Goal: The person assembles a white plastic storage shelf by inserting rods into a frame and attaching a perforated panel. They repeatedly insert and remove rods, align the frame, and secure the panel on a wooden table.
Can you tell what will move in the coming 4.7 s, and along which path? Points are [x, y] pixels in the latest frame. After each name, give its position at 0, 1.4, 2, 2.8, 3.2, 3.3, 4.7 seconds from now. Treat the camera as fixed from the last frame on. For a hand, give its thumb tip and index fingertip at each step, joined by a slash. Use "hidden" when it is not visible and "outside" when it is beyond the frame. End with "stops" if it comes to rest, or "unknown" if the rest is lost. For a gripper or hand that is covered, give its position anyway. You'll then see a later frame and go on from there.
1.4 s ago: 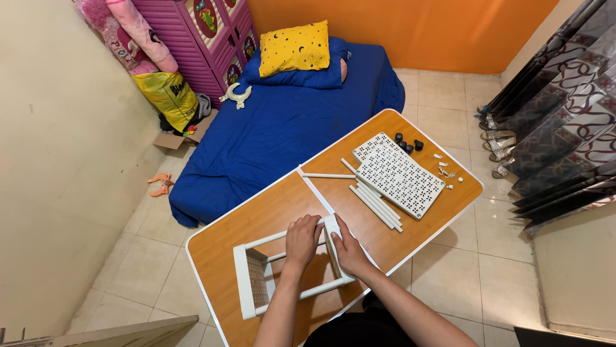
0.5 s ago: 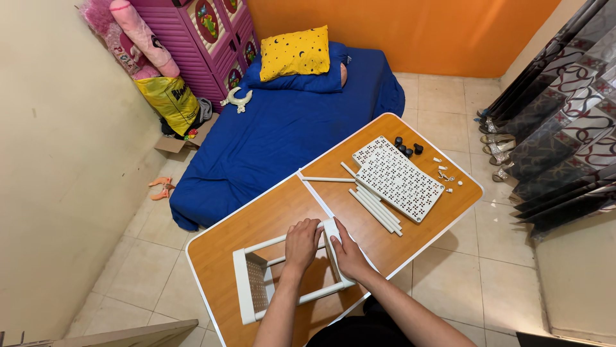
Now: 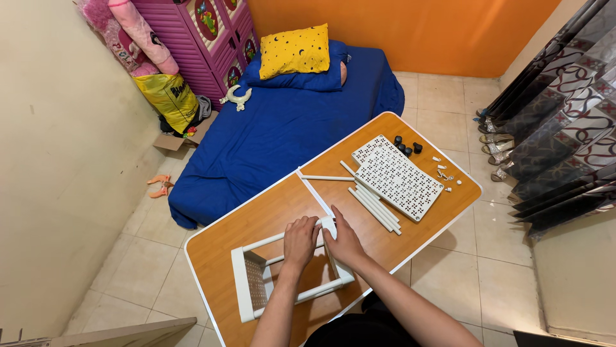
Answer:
right hand: [326, 230]/[335, 206] [322, 222]/[321, 219] [322, 222]/[322, 219] [323, 222]/[323, 221] [323, 222]/[323, 220] [323, 222]/[322, 220] [325, 237]/[323, 227]

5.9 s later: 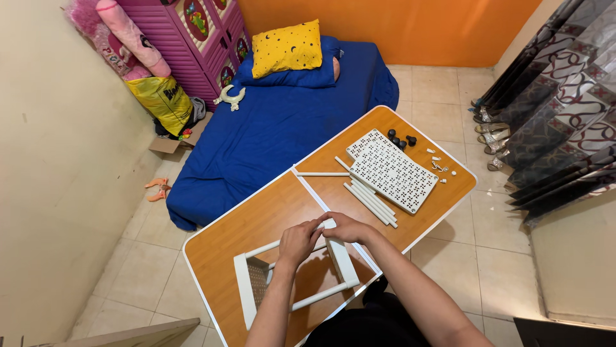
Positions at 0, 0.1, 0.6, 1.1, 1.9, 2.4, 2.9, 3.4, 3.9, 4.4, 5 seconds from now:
white plastic shelf frame: [294, 274] [294, 274] [294, 276] [287, 275] [289, 275] [290, 275] [286, 271] [287, 258] [288, 251] stops
left hand: [321, 229]/[322, 221] [322, 230]/[322, 223] [322, 232]/[316, 229] [322, 233]/[313, 233] [321, 232]/[314, 232] [323, 242]/[318, 230] [340, 292]/[336, 282] [339, 274]/[335, 271] [341, 261]/[336, 257] stops
right hand: [323, 233]/[320, 223] [322, 234]/[320, 223] [322, 236]/[321, 226] [323, 237]/[322, 229] [328, 259]/[330, 232] [328, 259]/[331, 232] [328, 255]/[332, 240] [336, 253]/[336, 241] [336, 244]/[338, 239] [337, 244]/[334, 236] [339, 243]/[334, 235]

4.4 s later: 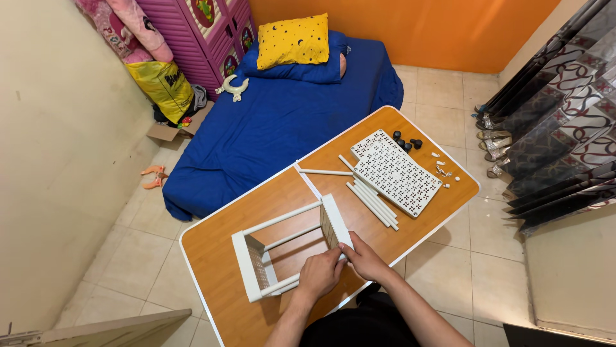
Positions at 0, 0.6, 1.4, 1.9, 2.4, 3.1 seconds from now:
left hand: [345, 260]/[340, 257] [345, 262]/[340, 254] [342, 261]/[337, 238] [347, 263]/[339, 244] [346, 264]/[341, 252] [349, 262]/[339, 265]
right hand: [341, 245]/[337, 237] [342, 244]/[337, 235] [340, 250]/[343, 238] [342, 250]/[341, 249] stops

